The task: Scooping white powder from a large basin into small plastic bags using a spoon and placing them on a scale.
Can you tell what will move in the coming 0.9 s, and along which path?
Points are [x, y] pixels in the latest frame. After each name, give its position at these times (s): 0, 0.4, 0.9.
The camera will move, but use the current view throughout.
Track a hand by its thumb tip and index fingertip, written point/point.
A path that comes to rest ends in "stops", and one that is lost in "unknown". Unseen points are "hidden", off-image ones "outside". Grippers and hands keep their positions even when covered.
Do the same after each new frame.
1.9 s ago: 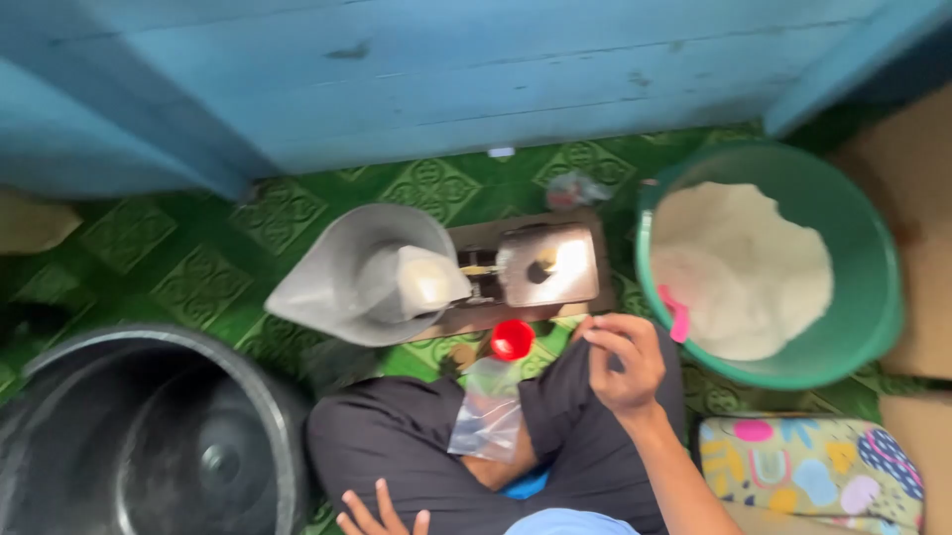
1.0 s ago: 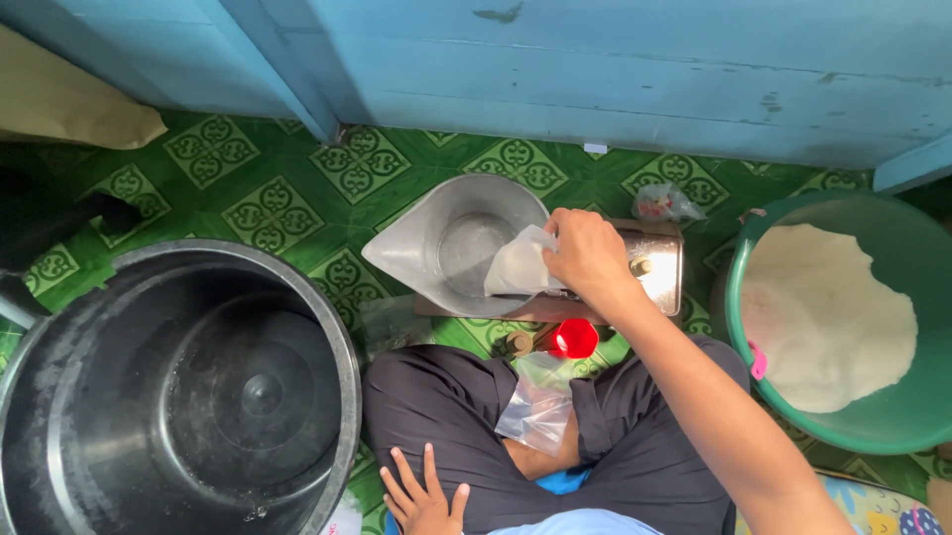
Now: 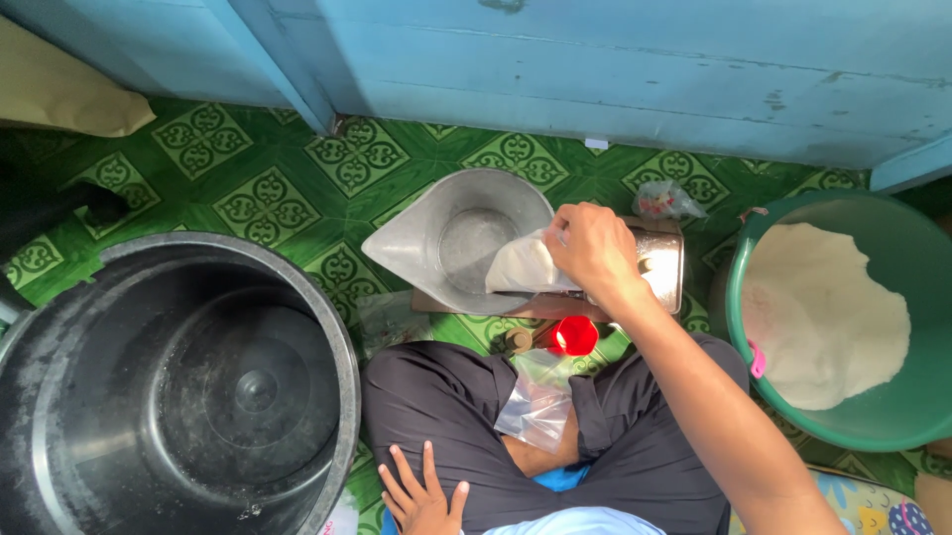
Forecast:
right hand: [554, 237]/[561, 237] [575, 257]/[567, 243] [587, 241]/[589, 233]

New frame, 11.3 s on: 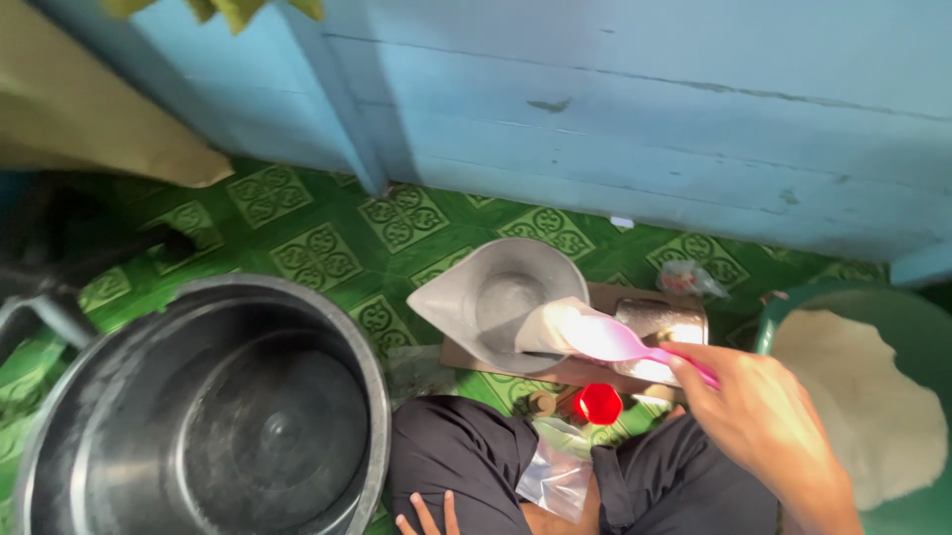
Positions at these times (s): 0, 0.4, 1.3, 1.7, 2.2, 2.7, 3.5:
pink plastic spoon: [631, 346] [592, 346] [396, 408] [407, 394] [480, 394] [637, 372] [650, 342]
right hand: [680, 370]/[675, 357] [653, 391]/[648, 354] [450, 428]/[443, 398] [459, 417]/[453, 387] [529, 423]/[525, 396] [686, 416]/[686, 384] [694, 371]/[692, 354]

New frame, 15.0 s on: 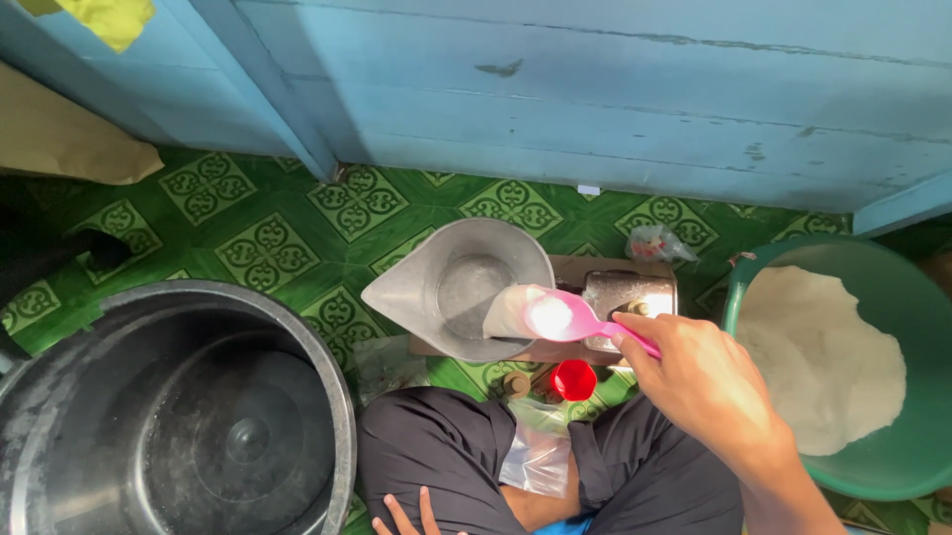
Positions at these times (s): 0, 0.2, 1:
right hand: [627, 344]/[624, 324] [611, 338]/[610, 323] [610, 360]/[596, 335]

